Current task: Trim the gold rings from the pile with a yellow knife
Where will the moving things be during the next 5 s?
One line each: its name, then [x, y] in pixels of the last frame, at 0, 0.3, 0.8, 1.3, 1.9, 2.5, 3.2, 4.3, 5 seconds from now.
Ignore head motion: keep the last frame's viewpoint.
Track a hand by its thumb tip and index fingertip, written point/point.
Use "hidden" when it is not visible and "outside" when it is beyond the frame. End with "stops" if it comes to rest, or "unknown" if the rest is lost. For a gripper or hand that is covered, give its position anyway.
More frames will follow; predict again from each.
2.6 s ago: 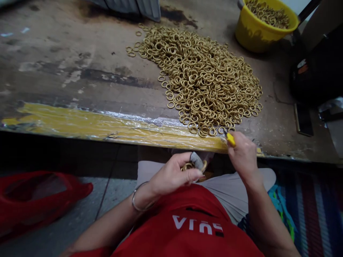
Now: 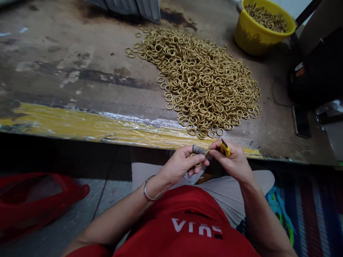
yellow utility knife: [225, 148] [216, 159] [218, 146] [226, 136] [218, 156] [226, 138] [222, 151] [231, 141] [206, 131]
bunch of gold rings: [195, 160] [190, 156] [190, 161] [186, 165] [185, 168] [184, 171] hidden hidden hidden
gold ring: hidden hidden hidden hidden [205, 150] [201, 168] hidden hidden hidden
gold ring: hidden hidden hidden hidden hidden hidden [204, 155] [205, 172] hidden
left hand: [207, 154]/[205, 159] [207, 156]/[203, 159] [205, 167]/[199, 169] [195, 155]/[198, 158] [205, 157]/[203, 162] [197, 170]/[193, 174] [201, 155]/[200, 157] [203, 172]/[199, 177] [194, 141]/[192, 148]
right hand: [211, 151]/[211, 153] [215, 155]/[208, 151] [230, 147]/[223, 145] [221, 137]/[222, 142] [212, 153]/[207, 154] [231, 143]/[226, 144] [210, 152]/[211, 161] [234, 148]/[228, 148] [209, 133]/[206, 132]

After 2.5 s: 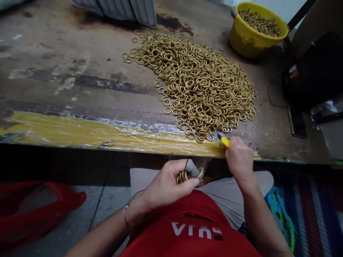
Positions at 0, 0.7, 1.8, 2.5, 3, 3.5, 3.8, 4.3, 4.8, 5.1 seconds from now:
yellow utility knife: [225, 141] [221, 156] [229, 144] [205, 134] [211, 139] [212, 147] [204, 156] [227, 141] [211, 141] [215, 147]
gold ring: hidden [203, 159] [205, 177] hidden hidden hidden hidden hidden hidden hidden
gold ring: hidden hidden hidden hidden hidden [197, 149] [197, 148] [201, 170] hidden hidden
left hand: [196, 175]/[193, 180] [200, 160]/[199, 161] [202, 178]/[198, 183] [193, 145]/[191, 152] [187, 138]/[187, 144] [201, 154]/[196, 153] [199, 153]/[194, 154] [202, 177]/[194, 178] [187, 152]/[190, 158] [200, 152]/[200, 149]
right hand: [229, 146]/[224, 147] [209, 157]/[210, 166] [232, 151]/[227, 151] [208, 137]/[205, 136] [209, 138]/[203, 135] [200, 147]/[195, 150] [213, 156]/[201, 147] [226, 143]/[220, 140] [207, 142]/[206, 145] [201, 142]/[205, 147]

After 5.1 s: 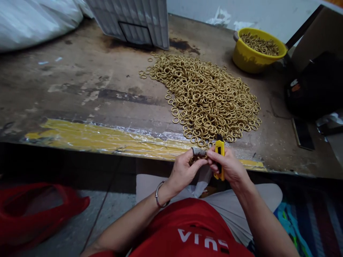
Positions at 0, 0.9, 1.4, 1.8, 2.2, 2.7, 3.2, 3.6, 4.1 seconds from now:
yellow utility knife: [220, 156] [209, 164] [207, 153] [215, 158] [207, 166] [202, 152] [211, 156] [209, 167] [204, 170]
bunch of gold rings: [193, 160] [186, 165] [180, 169] [185, 167] [189, 165] [188, 164] [187, 164] [186, 164] [183, 168]
gold ring: hidden hidden hidden [200, 163] [201, 158] [191, 169] hidden hidden hidden
left hand: [206, 160]/[206, 158] [200, 166]/[198, 166] [186, 159]/[189, 161] [200, 163]/[197, 166] [202, 162]/[199, 164] [190, 167]/[188, 174] [199, 163]/[197, 162] [199, 165]/[197, 166] [199, 171]/[195, 172]
right hand: [207, 150]/[210, 156] [215, 158]/[212, 161] [208, 154]/[205, 155] [203, 160]/[206, 168] [214, 166]/[207, 166] [212, 153]/[205, 150] [198, 161]/[202, 168] [214, 167]/[205, 165] [212, 169]/[204, 169]

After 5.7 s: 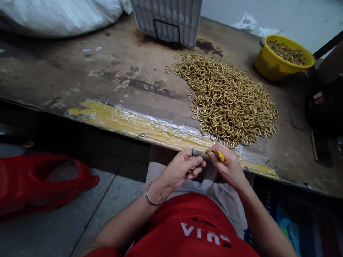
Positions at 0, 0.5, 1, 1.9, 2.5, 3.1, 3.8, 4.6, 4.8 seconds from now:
yellow utility knife: [220, 156] [210, 161] [211, 141] [213, 161] [218, 143] [230, 157] [237, 152] [246, 149] [237, 160]
bunch of gold rings: [191, 170] [193, 160] [190, 165] [195, 159] [195, 169] [199, 171] [202, 181] hidden hidden
gold ring: hidden hidden hidden hidden hidden [214, 160] [219, 178] hidden hidden
gold ring: hidden hidden hidden hidden hidden hidden hidden [233, 146] [223, 156]
left hand: [205, 158]/[203, 162] [205, 162]/[201, 168] [197, 155]/[198, 155] [209, 158]/[204, 160] [206, 157]/[201, 163] [213, 160]/[209, 166] [215, 179]/[209, 183] [198, 174]/[202, 177] [212, 176]/[213, 175]
right hand: [211, 155]/[208, 158] [220, 156]/[216, 157] [216, 144]/[213, 144] [218, 161]/[213, 161] [225, 148]/[221, 147] [219, 156]/[218, 162] [242, 156]/[236, 155] [232, 148]/[233, 151] [226, 156]/[226, 159]

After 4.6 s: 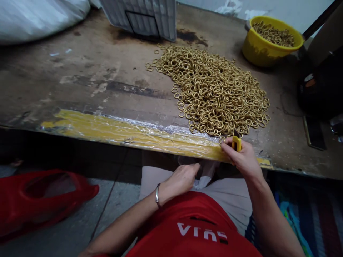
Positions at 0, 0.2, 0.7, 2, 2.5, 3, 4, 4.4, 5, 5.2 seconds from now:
yellow utility knife: [236, 143] [227, 157] [218, 162] [229, 147] [229, 155] [214, 164] [237, 145] [226, 156] [232, 148] [235, 144]
bunch of gold rings: hidden hidden hidden hidden hidden [194, 160] [194, 167] [193, 171] [192, 178] hidden
gold ring: [222, 141] [212, 154] [203, 158] [212, 173] hidden hidden hidden hidden hidden hidden
gold ring: hidden hidden hidden hidden hidden hidden [218, 146] [208, 156] [209, 177] hidden
gold ring: hidden hidden hidden hidden hidden hidden hidden [232, 140] [232, 140] [226, 146]
left hand: [192, 174]/[197, 176] [203, 175]/[204, 174] [201, 165]/[199, 161] [213, 185]/[206, 186] [205, 157]/[205, 158] [209, 162]/[205, 164] [204, 156]/[206, 160] [209, 162]/[208, 165] [208, 180]/[200, 180] [200, 163]/[195, 169]
right hand: [221, 144]/[223, 147] [214, 154]/[216, 156] [207, 158]/[211, 163] [232, 149]/[227, 146] [216, 156]/[219, 165] [221, 164]/[211, 160] [223, 144]/[223, 149] [212, 154]/[209, 157] [235, 152]/[229, 149] [233, 143]/[234, 144]

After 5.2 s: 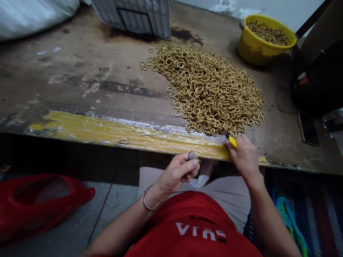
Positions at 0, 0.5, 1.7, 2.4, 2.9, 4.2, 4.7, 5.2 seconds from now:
yellow utility knife: [233, 142] [221, 150] [217, 142] [218, 147] [209, 157] [212, 156] [206, 163] [203, 140]
bunch of gold rings: hidden hidden hidden hidden [188, 158] [186, 161] [184, 161] [179, 180]
gold ring: [223, 144] [207, 160] [197, 164] hidden hidden hidden hidden hidden
gold ring: hidden hidden hidden hidden [204, 145] [198, 154] [199, 153] [194, 164]
left hand: [197, 162]/[192, 168] [202, 162]/[206, 159] [198, 166]/[193, 172] [200, 151]/[198, 155] [202, 158]/[199, 158] [201, 160]/[197, 159] [200, 160]/[195, 162] [193, 165]/[188, 172]
right hand: [231, 141]/[231, 142] [208, 155]/[212, 161] [222, 142]/[216, 137] [205, 148]/[201, 150] [214, 158]/[204, 151] [200, 151]/[205, 158] [212, 162]/[205, 161] [212, 144]/[205, 142]

